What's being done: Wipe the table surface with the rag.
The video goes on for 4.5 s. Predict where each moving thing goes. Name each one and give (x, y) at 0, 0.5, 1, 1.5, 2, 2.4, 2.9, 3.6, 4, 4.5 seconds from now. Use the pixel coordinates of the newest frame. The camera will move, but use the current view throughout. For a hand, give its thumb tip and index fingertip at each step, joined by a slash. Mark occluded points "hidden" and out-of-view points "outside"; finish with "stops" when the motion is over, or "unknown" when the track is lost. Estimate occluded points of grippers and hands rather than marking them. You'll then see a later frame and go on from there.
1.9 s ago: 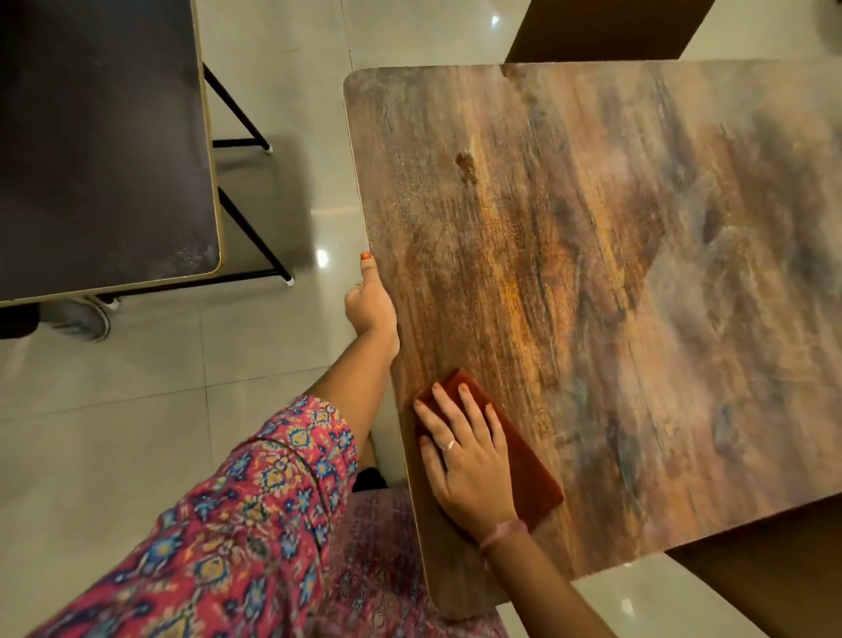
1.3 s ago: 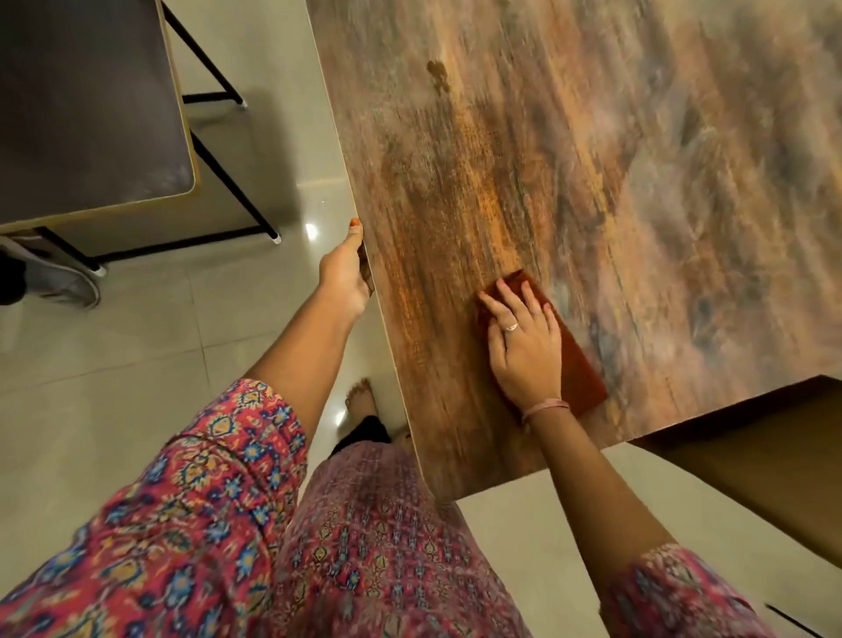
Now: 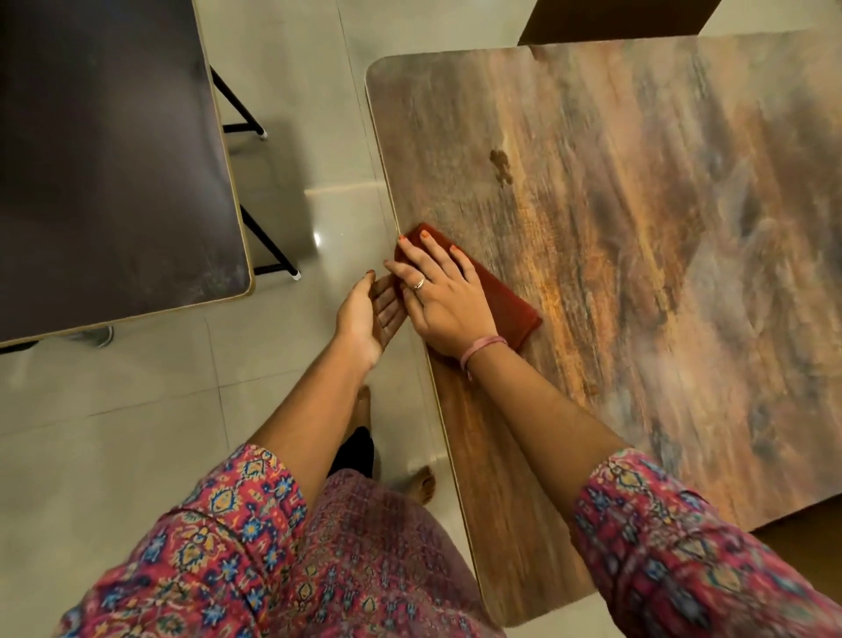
rust-red rag: (466, 293) (431, 140) (465, 261) (500, 300) (506, 274) (517, 272) (522, 313) (525, 315) (522, 223) (510, 314)
left hand: (375, 273)/(400, 273) (405, 259)/(416, 258) (392, 230)/(417, 241) (396, 199)/(420, 224) (384, 186)/(416, 230) (383, 186)/(413, 231) (384, 186)/(414, 239) (386, 187)/(416, 232) stops
right hand: (407, 289)/(392, 263) (374, 125)/(358, 100) (413, 247)/(414, 207) (451, 282)/(442, 252) (459, 258)/(447, 218) (463, 240)/(458, 217) (465, 298)/(455, 276) (475, 294)/(475, 264) (483, 188)/(480, 165) (453, 299)/(446, 270)

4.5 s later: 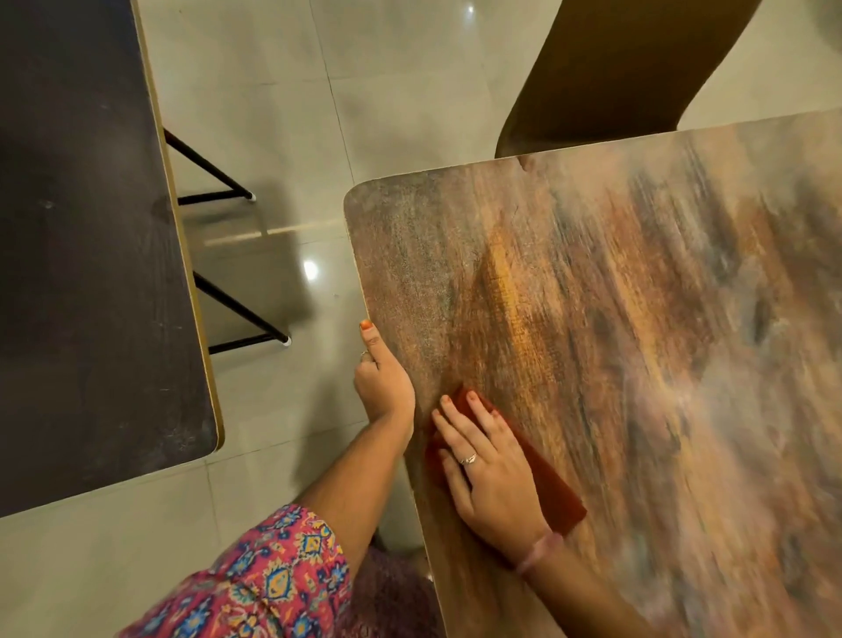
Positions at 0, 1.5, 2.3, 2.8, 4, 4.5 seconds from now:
rust-red rag: (505, 470) (441, 226) (395, 239) (505, 189) (571, 219) (562, 212)
right hand: (442, 451)/(434, 412) (398, 182)/(415, 145) (340, 210)/(331, 174) (477, 132)/(482, 110) (554, 166)/(570, 145) (538, 162)/(554, 136)

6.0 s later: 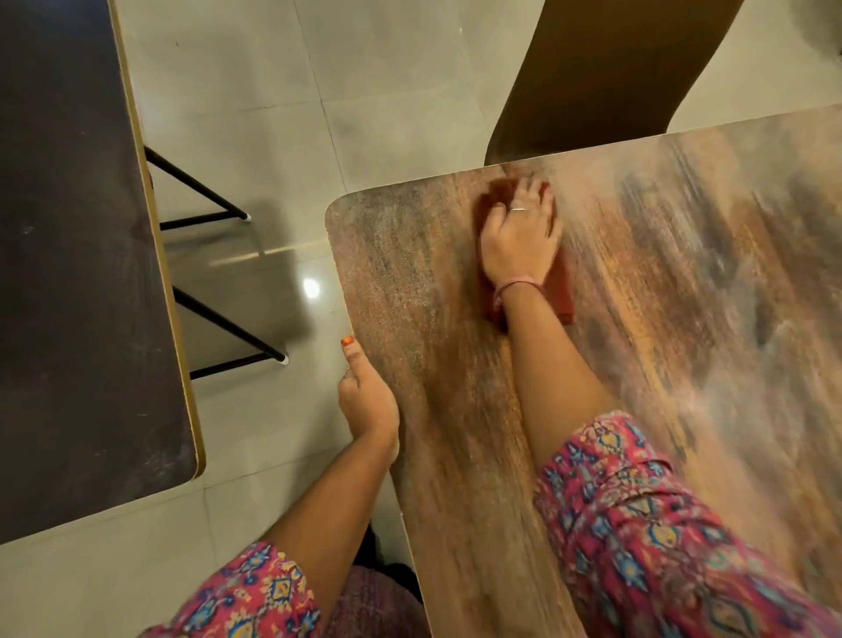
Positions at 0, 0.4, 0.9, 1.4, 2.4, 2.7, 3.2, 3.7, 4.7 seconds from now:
rust-red rag: (524, 251) (491, 334) (454, 404) (425, 413) outside outside outside outside outside
left hand: (346, 339)/(382, 378) (344, 340)/(385, 375) (348, 339)/(386, 345) (334, 374)/(392, 380) (403, 592)/(433, 574) outside outside outside outside
right hand: (497, 207)/(525, 181) (445, 303)/(450, 259) (403, 389)/(396, 337) (373, 404)/(359, 359) outside/(427, 584) outside outside outside (639, 611)/(658, 558)

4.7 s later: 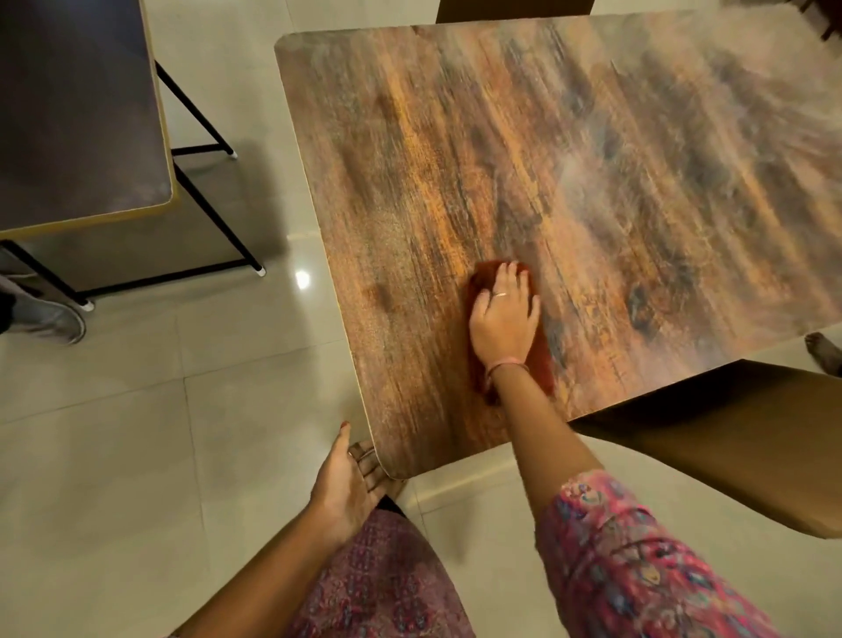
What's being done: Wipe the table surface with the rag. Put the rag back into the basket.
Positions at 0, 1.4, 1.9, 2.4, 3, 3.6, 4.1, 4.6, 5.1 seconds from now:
rust-red rag: (509, 333) (551, 382) (413, 374) (406, 404) (431, 346) (391, 493) (466, 577) outside outside
left hand: (351, 424)/(387, 437) (367, 413)/(393, 426) (359, 398)/(395, 408) (332, 404)/(379, 410) (350, 443)/(378, 448) (369, 487)/(390, 494) (497, 570)/(497, 569) outside outside
right hand: (489, 291)/(508, 265) (534, 336)/(555, 312) (365, 361)/(358, 326) (359, 402)/(348, 363) (384, 319)/(395, 282) (382, 475)/(382, 427) (511, 567)/(498, 526) outside outside

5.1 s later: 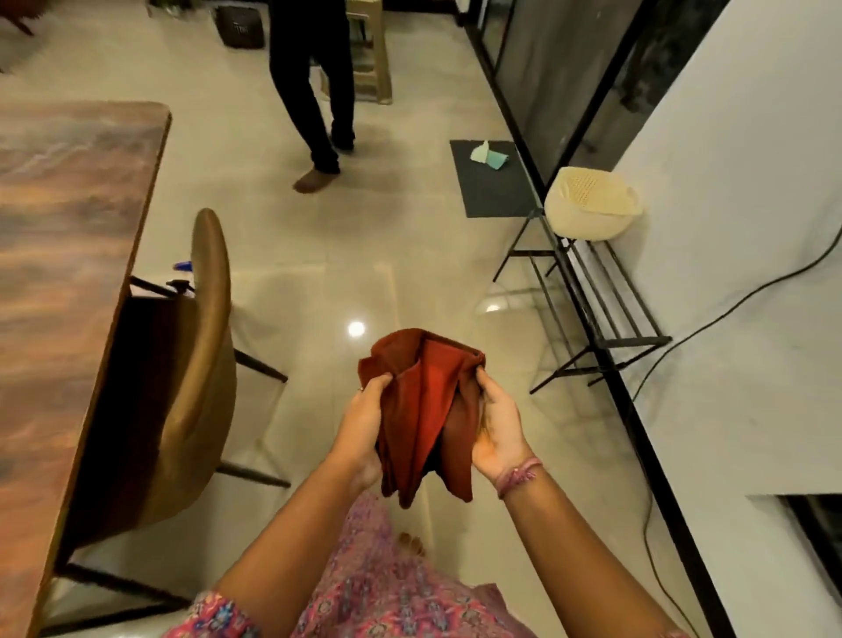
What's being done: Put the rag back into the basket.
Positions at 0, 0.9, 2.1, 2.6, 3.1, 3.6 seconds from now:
rust-red rag: (424, 410) (473, 255) (577, 166) (596, 166) (586, 196) (588, 186)
left hand: (392, 375)/(405, 379) (469, 272)/(482, 240) (560, 150)/(554, 151) (585, 153)/(586, 151) (584, 196)/(576, 189) (586, 177)/(577, 182)
right hand: (471, 368)/(437, 370) (507, 231)/(484, 230) (610, 152)/(603, 159) (628, 173)/(617, 166) (612, 205)/(604, 201) (611, 199)/(608, 197)

